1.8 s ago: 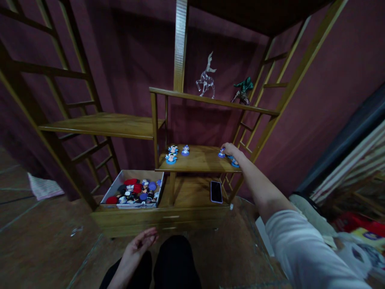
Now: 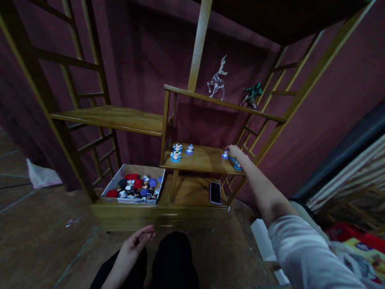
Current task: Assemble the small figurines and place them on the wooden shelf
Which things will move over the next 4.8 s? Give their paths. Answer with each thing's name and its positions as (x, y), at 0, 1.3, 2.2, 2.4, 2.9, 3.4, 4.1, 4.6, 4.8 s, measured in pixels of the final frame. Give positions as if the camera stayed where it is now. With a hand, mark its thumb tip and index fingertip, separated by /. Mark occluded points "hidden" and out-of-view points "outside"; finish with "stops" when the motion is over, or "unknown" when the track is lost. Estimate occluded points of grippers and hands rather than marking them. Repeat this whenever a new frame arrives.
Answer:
small white and lilac figurine: hidden (143, 184) (142, 179) (134, 181) (141, 178) (152, 175) (151, 176) (149, 189) (145, 197)
round purple figurine base: hidden (143, 194) (143, 194) (143, 194) (143, 194) hidden hidden (137, 193) (137, 205)
left hand: (151, 236)/(153, 228) (121, 202)/(116, 199) (119, 184)/(118, 180) (125, 183)/(125, 182) (133, 182)/(134, 179) (143, 193)/(146, 190) (143, 186)/(143, 186) (137, 195)/(138, 193) (136, 207)/(138, 204)
right hand: (228, 153)/(226, 151) (152, 199)/(150, 199) (145, 179)/(147, 178) (135, 184)/(137, 182) (141, 182)/(146, 178) (151, 178)/(153, 176) (148, 178)/(152, 175) (149, 188)/(153, 186) (146, 198)/(150, 196)

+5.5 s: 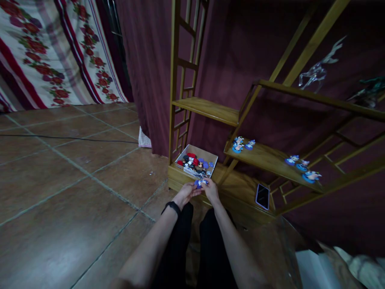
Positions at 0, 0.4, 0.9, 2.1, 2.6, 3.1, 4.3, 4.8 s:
round purple figurine base: (197, 184) (199, 183) (200, 185) (201, 188) (201, 186) (204, 187) stops
right hand: (202, 183)/(203, 180) (204, 184)/(204, 181) (205, 185)/(204, 181) (205, 189)/(204, 184) (205, 186)/(205, 182) (206, 187)/(204, 183) (205, 190)/(207, 185) (210, 187)/(209, 183)

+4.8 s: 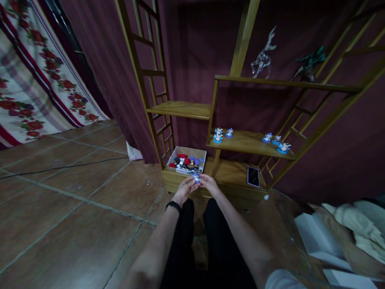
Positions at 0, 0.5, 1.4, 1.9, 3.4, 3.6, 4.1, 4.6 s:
right hand: (199, 179)/(198, 177) (199, 182)/(200, 180) (199, 178)/(198, 179) (199, 179)/(199, 179) (198, 178)/(198, 180) (197, 179)/(196, 181) (199, 182)/(199, 185) (200, 179)/(198, 179)

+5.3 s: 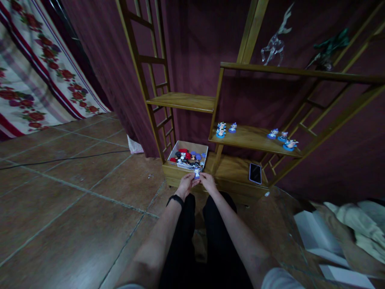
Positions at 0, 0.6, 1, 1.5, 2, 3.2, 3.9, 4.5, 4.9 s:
left hand: (195, 174)/(195, 175) (195, 174)/(194, 175) (197, 175)/(196, 174) (199, 177)/(196, 175) (200, 178)/(194, 175) (198, 176)/(197, 175) (198, 176)/(196, 175) (200, 178)/(196, 174) (201, 180)/(197, 175)

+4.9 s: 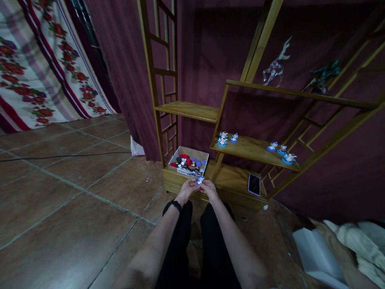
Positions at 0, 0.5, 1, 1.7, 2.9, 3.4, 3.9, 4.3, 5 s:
small white and lilac figurine: (200, 180) (201, 181) (199, 178) (200, 185) (198, 191) (200, 185) stops
round purple figurine base: (199, 184) (199, 184) (199, 182) (200, 190) (198, 197) (200, 191) stops
left hand: (201, 187)/(197, 181) (202, 188)/(198, 183) (200, 185)/(200, 182) (203, 193)/(201, 188) (199, 198)/(198, 194) (204, 193)/(202, 189) (203, 194)/(203, 190) (204, 193)/(202, 186) (203, 191)/(202, 185)
right hand: (199, 184)/(201, 183) (199, 185)/(202, 185) (202, 183)/(201, 183) (204, 194)/(201, 187) (203, 201)/(199, 192) (204, 196)/(201, 187) (204, 196)/(201, 189) (205, 196)/(203, 188) (204, 193)/(203, 186)

